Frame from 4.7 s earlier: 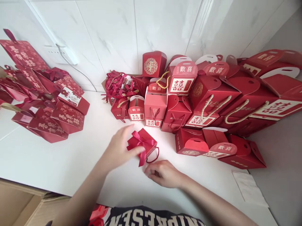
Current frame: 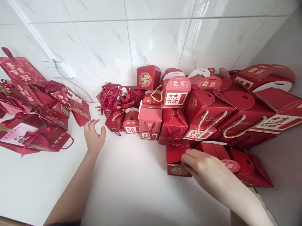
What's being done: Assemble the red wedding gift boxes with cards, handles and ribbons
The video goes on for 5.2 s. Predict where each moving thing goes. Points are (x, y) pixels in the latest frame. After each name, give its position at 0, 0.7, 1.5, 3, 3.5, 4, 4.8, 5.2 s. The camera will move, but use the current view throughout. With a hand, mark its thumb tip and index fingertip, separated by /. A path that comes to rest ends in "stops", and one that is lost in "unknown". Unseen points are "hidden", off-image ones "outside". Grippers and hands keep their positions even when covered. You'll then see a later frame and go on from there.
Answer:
small red gift box with petal flaps: (179, 160) (161, 156) stops
crimson satin ribbon: hidden hidden (160, 143) (163, 176) (171, 156) (167, 171) (169, 171) (175, 177)
left hand: (104, 127)/(99, 119) (120, 105)/(119, 96) (149, 137)/(154, 129) (175, 171)/(165, 178) (133, 129)/(122, 139) (160, 161)/(160, 161) (158, 155)/(157, 159) (153, 149)/(157, 152)
right hand: (196, 163)/(191, 171) (187, 159)/(183, 153) (168, 142)/(172, 149) (176, 179)/(173, 174) unknown

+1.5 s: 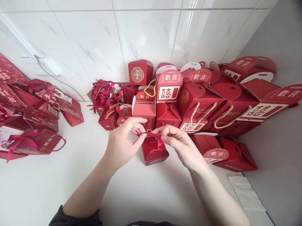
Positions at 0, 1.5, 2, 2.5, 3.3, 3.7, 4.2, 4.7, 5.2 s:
crimson satin ribbon: (154, 137) (156, 169) (165, 149) (161, 164) (164, 164) (170, 170) (168, 171) (166, 170) (164, 159)
left hand: (143, 133)/(147, 124) (168, 162)/(160, 171) (125, 125)/(114, 136) (154, 155)/(154, 155) (153, 150)/(152, 154) (148, 144)/(152, 147) (152, 145)/(154, 150) (156, 146)/(155, 153) (158, 139)/(157, 144)
right hand: (161, 135)/(165, 142) (169, 170)/(166, 166) unknown

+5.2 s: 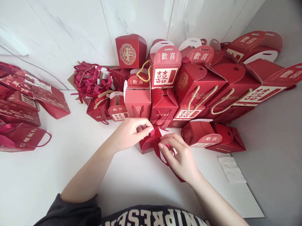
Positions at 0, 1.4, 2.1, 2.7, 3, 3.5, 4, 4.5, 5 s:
small red gift box with petal flaps: (151, 140) (145, 143) (146, 145) (146, 144) (147, 145) (146, 147) (145, 149) stops
crimson satin ribbon: (159, 148) (166, 159) (152, 139) (155, 144) (158, 146) (148, 141) (147, 142) (152, 122) (151, 115)
left hand: (153, 129)/(151, 134) (143, 128)/(143, 130) (114, 114)/(113, 120) (135, 133)/(138, 125) (144, 148)/(137, 143) (132, 144)/(124, 146) (130, 131)/(127, 141) (141, 116)/(143, 111) (153, 119)/(153, 120)
right hand: (162, 146)/(160, 148) (148, 132)/(144, 135) (156, 133)/(153, 131) (161, 149)/(161, 150) (159, 146)/(161, 154) (156, 138)/(165, 143) (172, 123)/(181, 126) (162, 112)/(161, 115) (155, 114)/(153, 118)

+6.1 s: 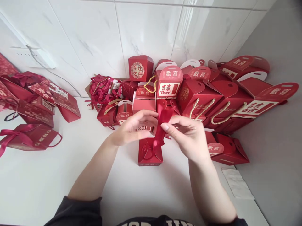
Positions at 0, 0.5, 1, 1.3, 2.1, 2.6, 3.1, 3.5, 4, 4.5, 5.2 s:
small red gift box with petal flaps: (150, 153) (153, 153) (154, 152) (156, 151) (157, 150) (158, 154) (157, 158) (156, 158) (155, 158) (157, 156) (159, 154)
crimson satin ribbon: (161, 126) (164, 124) (162, 123) (163, 123) (177, 126) (186, 142) (163, 128) (155, 144) (157, 142) (172, 145) (155, 153)
left hand: (153, 135)/(161, 121) (154, 160)/(158, 144) (154, 153)/(158, 151) (157, 152)/(158, 151) (159, 151)/(154, 154) (160, 154)/(158, 156) (159, 157)/(158, 154) (158, 158)/(158, 158) (158, 157)/(157, 158) (158, 154)/(158, 157) (158, 158)/(146, 158)
right hand: (163, 126)/(163, 129) (169, 120)/(170, 127) (164, 119)/(167, 125) (165, 121)/(167, 128) (184, 124)/(187, 132) (192, 147)/(196, 155) (170, 130)/(166, 131) (163, 149)/(162, 152) (159, 144)/(161, 144) (176, 146)/(178, 148) unknown

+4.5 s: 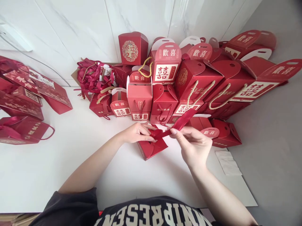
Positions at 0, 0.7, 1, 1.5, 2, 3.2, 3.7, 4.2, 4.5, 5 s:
small red gift box with petal flaps: (152, 143) (154, 141) (151, 148) (152, 149) (149, 148) (152, 146) (153, 150) stops
crimson satin ribbon: (168, 131) (151, 140) (137, 149) (139, 146) (149, 145) (160, 157) (157, 161) (155, 158) (154, 156) (152, 157)
left hand: (154, 141)/(154, 144) (154, 144)/(141, 145) (153, 146)/(143, 148) (152, 147)/(152, 150) (149, 142)/(155, 146) (152, 144)/(153, 145) (150, 150)/(155, 149) (148, 148)/(153, 146) stops

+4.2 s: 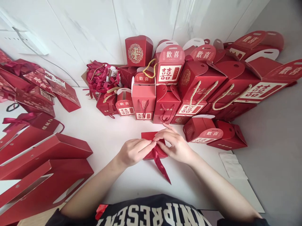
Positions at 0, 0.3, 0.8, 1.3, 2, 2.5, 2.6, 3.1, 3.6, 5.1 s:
crimson satin ribbon: (157, 155) (156, 153) (154, 154) (154, 154) (155, 153) (167, 139) (168, 140) (158, 142) (158, 145) (154, 148)
left hand: (150, 145)/(155, 144) (149, 146)/(155, 143) (149, 146)/(155, 143) (150, 147)/(155, 144) (150, 147)/(156, 144) (149, 145)/(154, 145) (149, 145)/(154, 145) (150, 149)/(156, 147) (151, 147)/(153, 144) (139, 150)/(134, 153)

